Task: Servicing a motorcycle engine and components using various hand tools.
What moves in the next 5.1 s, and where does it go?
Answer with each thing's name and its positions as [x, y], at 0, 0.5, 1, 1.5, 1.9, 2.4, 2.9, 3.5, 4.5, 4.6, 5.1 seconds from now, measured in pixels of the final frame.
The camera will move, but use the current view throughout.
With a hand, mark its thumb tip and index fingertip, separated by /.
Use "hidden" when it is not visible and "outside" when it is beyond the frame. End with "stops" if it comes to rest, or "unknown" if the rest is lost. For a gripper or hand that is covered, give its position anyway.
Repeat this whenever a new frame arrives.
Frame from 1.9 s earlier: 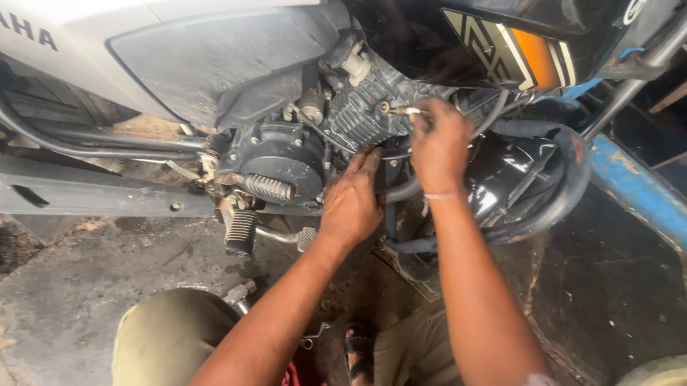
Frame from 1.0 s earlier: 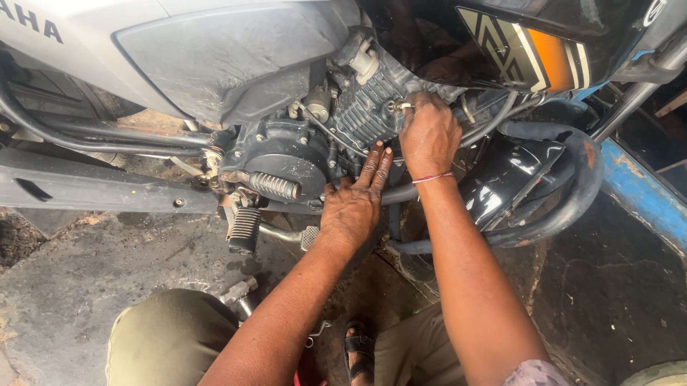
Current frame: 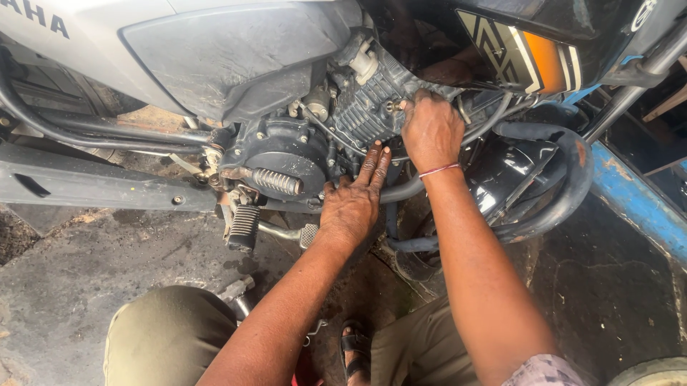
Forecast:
spark plug: [400, 106] [399, 106] [398, 107] [399, 105] [402, 111] [404, 115] [406, 119] [401, 113] [402, 126] stops
left hand: [362, 198]/[385, 149] [361, 196]/[384, 148] [362, 196]/[384, 147] [359, 194]/[385, 146] [399, 167]/[388, 148] [409, 130]/[398, 125] [406, 128]/[407, 113] [408, 122]/[395, 117] [410, 132]/[395, 127] [407, 133]/[401, 125] [407, 132]/[392, 128]
right hand: [404, 103]/[416, 103] [403, 105]/[415, 102] [405, 107]/[415, 93] [411, 105]/[416, 95] [411, 112]/[426, 99] [419, 230]/[422, 228] [464, 230]/[465, 222] [530, 218]/[539, 211] [492, 224]/[497, 222] [488, 224]/[491, 222] [485, 219]/[491, 222]

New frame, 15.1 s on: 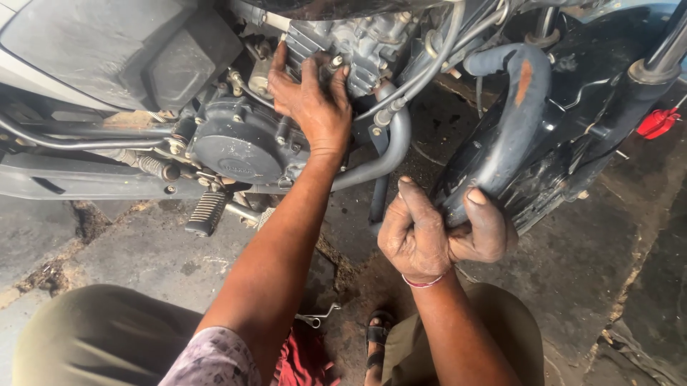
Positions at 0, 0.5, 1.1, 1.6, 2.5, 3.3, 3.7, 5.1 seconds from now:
left hand: [344, 68]/[328, 58] [339, 67]/[325, 60] [301, 67]/[291, 48] [333, 75]/[322, 60] [334, 72]/[323, 60] [330, 71]/[325, 58] [335, 67]/[320, 66] [329, 76]/[329, 59]
right hand: [412, 184]/[409, 183] [411, 180]/[407, 182] [399, 167]/[392, 171] [402, 184]/[402, 180] [409, 183]/[402, 186] [402, 178]/[401, 183] [407, 178]/[401, 182] [410, 182]/[401, 183]

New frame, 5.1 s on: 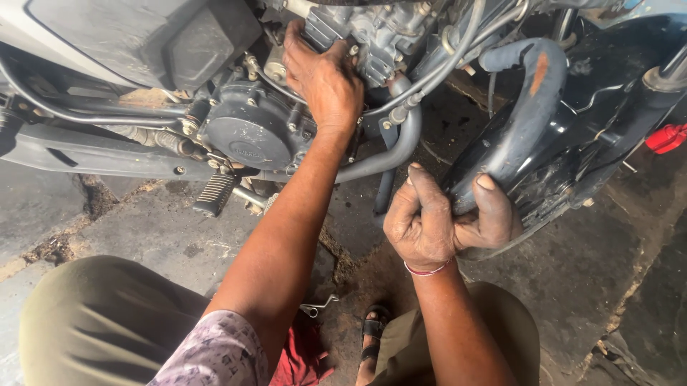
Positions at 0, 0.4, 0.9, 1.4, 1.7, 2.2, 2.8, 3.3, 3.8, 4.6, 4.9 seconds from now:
left hand: [351, 63]/[352, 46] [360, 54]/[344, 57] [348, 60]/[348, 45] [358, 55]/[341, 53] [355, 54]/[350, 39] [358, 53]/[342, 52] [351, 56]/[344, 40] [355, 53]/[340, 53] [347, 58]/[343, 43] [304, 266]/[310, 208] [259, 275]/[261, 255]
right hand: [430, 169]/[422, 169] [418, 179]/[418, 172] [428, 171]/[422, 173] [417, 175]/[416, 171] [419, 176]/[418, 170] [422, 169]/[421, 167] [423, 171]/[419, 170] [421, 167]/[419, 168] [430, 168]/[422, 171] [358, 232]/[361, 215] [324, 337]/[318, 317]

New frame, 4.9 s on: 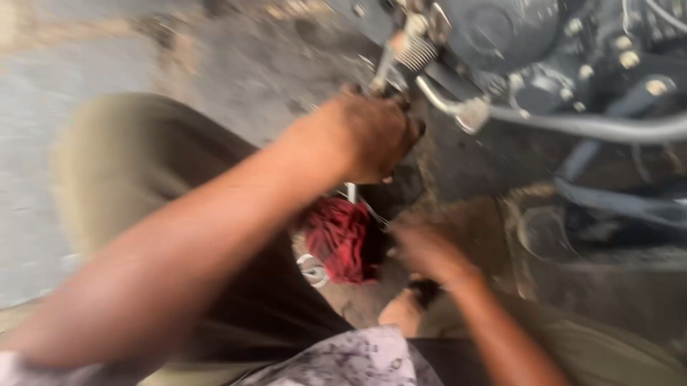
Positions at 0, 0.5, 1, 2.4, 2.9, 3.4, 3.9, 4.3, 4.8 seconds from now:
red cloth rag: [341, 238] [347, 248] [533, 182] [357, 276] stops
large steel ring spanner: [374, 216] [374, 216] [374, 216] hidden [371, 214] [521, 235] [498, 224] outside [672, 75]
left hand: [390, 170]/[394, 148] [368, 193]/[392, 151] [477, 122]/[454, 108] [407, 96]/[407, 97] [435, 111]/[434, 92] [573, 120]/[620, 68] [631, 126]/[652, 98] [576, 123]/[627, 86] [572, 101]/[621, 62]
right hand: [392, 256]/[390, 235] [362, 249]/[364, 246] [543, 215]/[552, 197] [375, 228]/[377, 221] [385, 228]/[385, 223] [539, 237]/[513, 236] [525, 210]/[512, 198] [685, 82]/[663, 80] [664, 84]/[649, 86]

